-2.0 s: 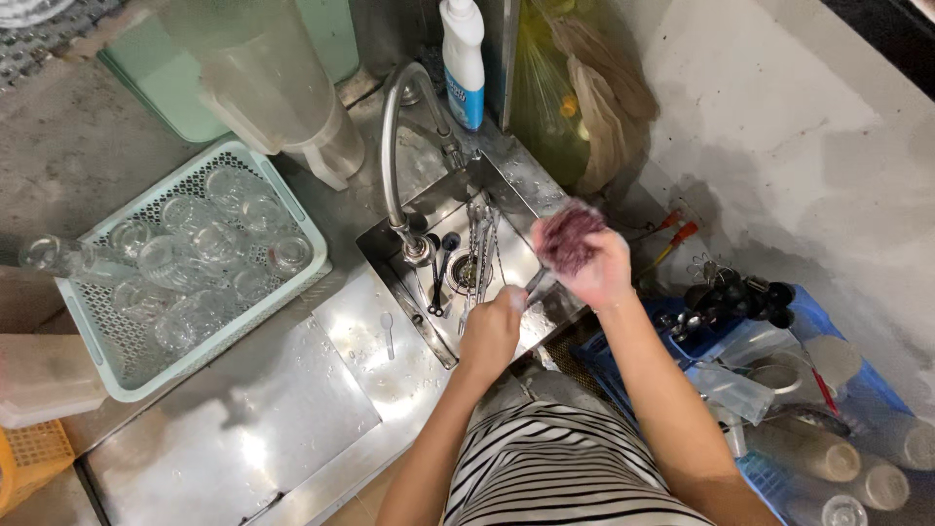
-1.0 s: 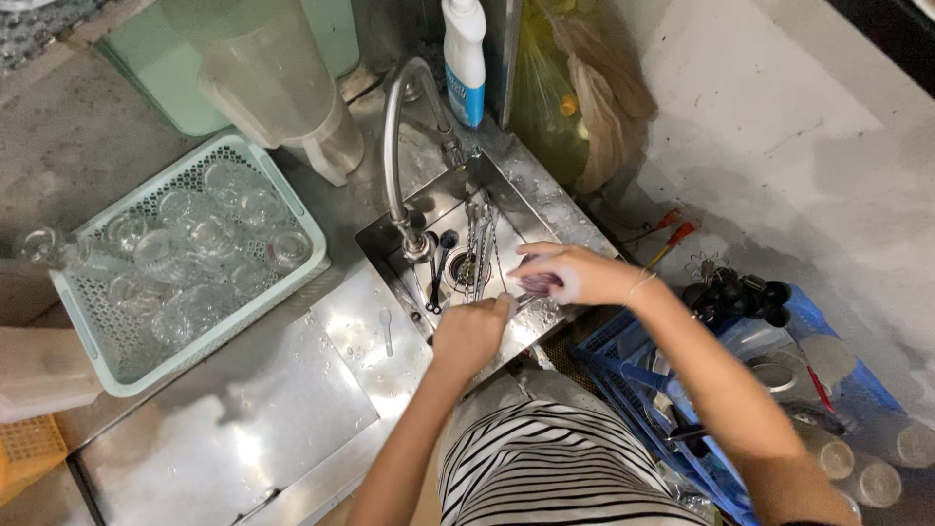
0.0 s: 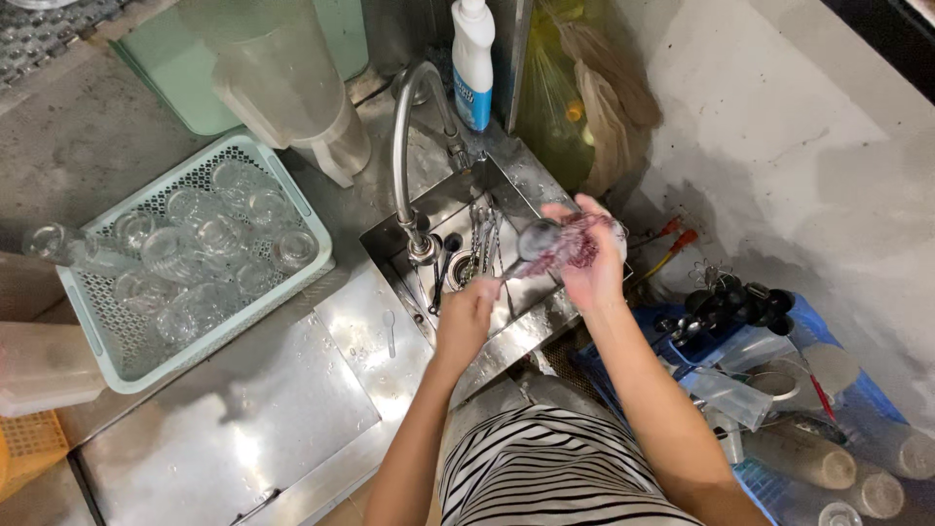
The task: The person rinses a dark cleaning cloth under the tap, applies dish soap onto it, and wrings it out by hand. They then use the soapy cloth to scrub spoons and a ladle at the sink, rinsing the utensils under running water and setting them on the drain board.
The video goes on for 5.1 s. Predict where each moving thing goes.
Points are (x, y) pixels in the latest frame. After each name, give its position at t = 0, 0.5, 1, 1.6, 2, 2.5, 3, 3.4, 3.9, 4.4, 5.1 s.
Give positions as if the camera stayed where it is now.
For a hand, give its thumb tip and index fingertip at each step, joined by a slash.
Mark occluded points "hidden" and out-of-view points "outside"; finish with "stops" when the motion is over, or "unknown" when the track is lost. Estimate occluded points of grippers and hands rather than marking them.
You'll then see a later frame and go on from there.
dark purple cleaning cloth: (573, 243) (529, 265) (536, 293) (534, 334) (519, 318) (554, 356) (572, 367) (607, 385) (563, 297) (565, 261) (552, 269)
black measuring spoon: (526, 251) (525, 232) (522, 240) (468, 240) (500, 261) (472, 274) (491, 264) stops
black measuring spoon: hidden hidden hidden hidden hidden hidden hidden (639, 347) (559, 277) (541, 272) (520, 296)
left hand: (490, 287)/(496, 293) (508, 292)/(510, 291) (520, 246)/(522, 273) (457, 219)/(476, 229) (495, 258)/(504, 269) (470, 257)/(480, 265) (628, 315)/(637, 307) (639, 342)/(647, 339) (542, 300)/(562, 255) (531, 314)/(530, 329) (498, 314)/(492, 315)
right hand: (586, 223)/(571, 204) (520, 268)/(522, 248) (521, 273)/(525, 254) (514, 326)/(514, 305) (507, 313)/(509, 299) (549, 348)/(555, 332) (578, 344)/(572, 335) (620, 372)/(611, 363) (556, 311)/(571, 268) (550, 257)/(565, 238) (536, 268)/(536, 264)

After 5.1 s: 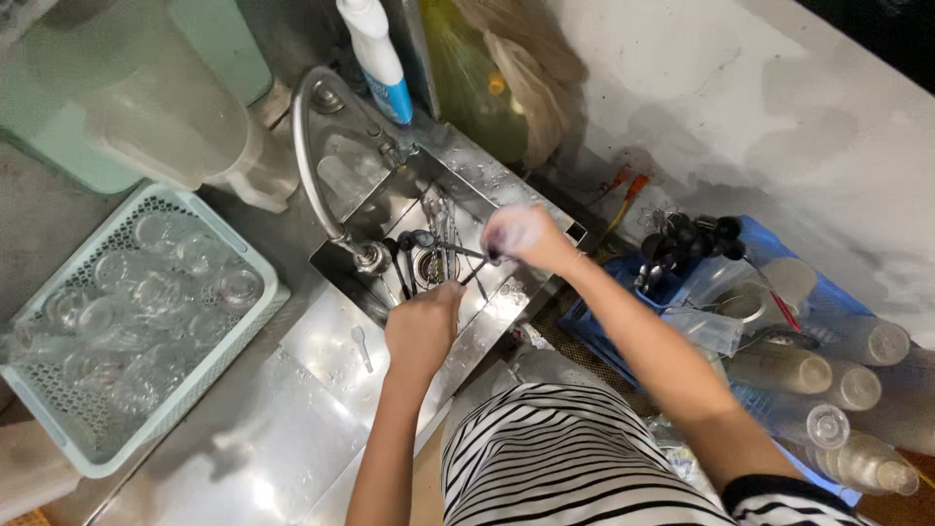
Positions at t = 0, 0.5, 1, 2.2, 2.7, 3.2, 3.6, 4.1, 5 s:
dark purple cleaning cloth: (504, 238) (497, 251) (502, 249) (475, 268) (514, 219) (486, 257) (478, 307) (508, 298) (487, 291)
black measuring spoon: (476, 272) (482, 230) (477, 275) hidden (477, 258) (447, 240) (415, 260) (400, 255) (452, 247)
left hand: (459, 295)/(453, 298) (465, 274)/(469, 278) (462, 295)/(459, 293) (453, 280)/(444, 286) (469, 279)/(475, 274) (427, 265)/(436, 247) (379, 235)/(411, 246) (386, 238)/(415, 245) (447, 232)/(445, 242)
right hand: (488, 241)/(487, 237) (518, 236)/(496, 195) (499, 252)/(494, 248) (486, 276)/(468, 252) (503, 220)/(481, 211) (482, 269)/(479, 244) (476, 310)/(469, 291) (502, 292)/(498, 281) (475, 287)/(474, 295)

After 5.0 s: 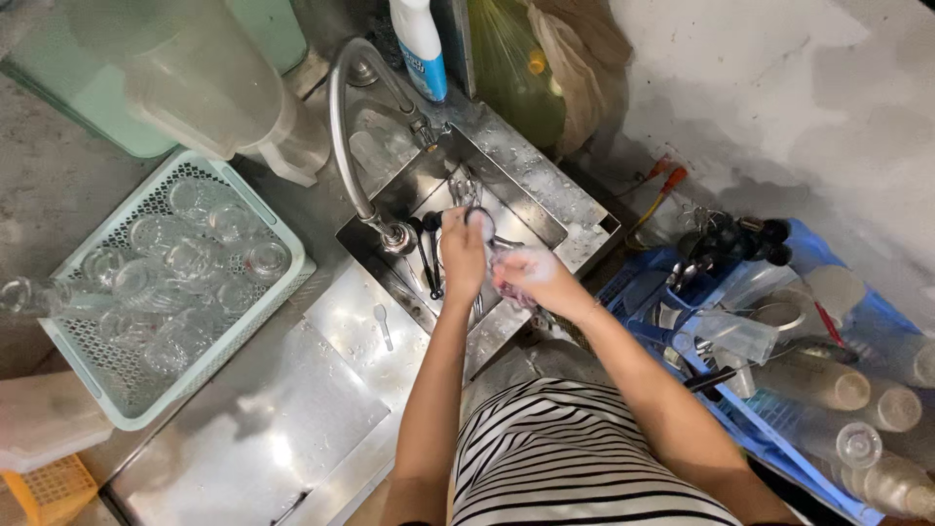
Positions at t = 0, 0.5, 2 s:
dark purple cleaning cloth: (513, 281) (566, 275) (543, 297)
left hand: (475, 216)/(472, 226) (432, 223)/(446, 232) (691, 303)/(691, 273)
right hand: (501, 276)/(499, 284) (572, 265)/(566, 267) (554, 285)/(536, 285)

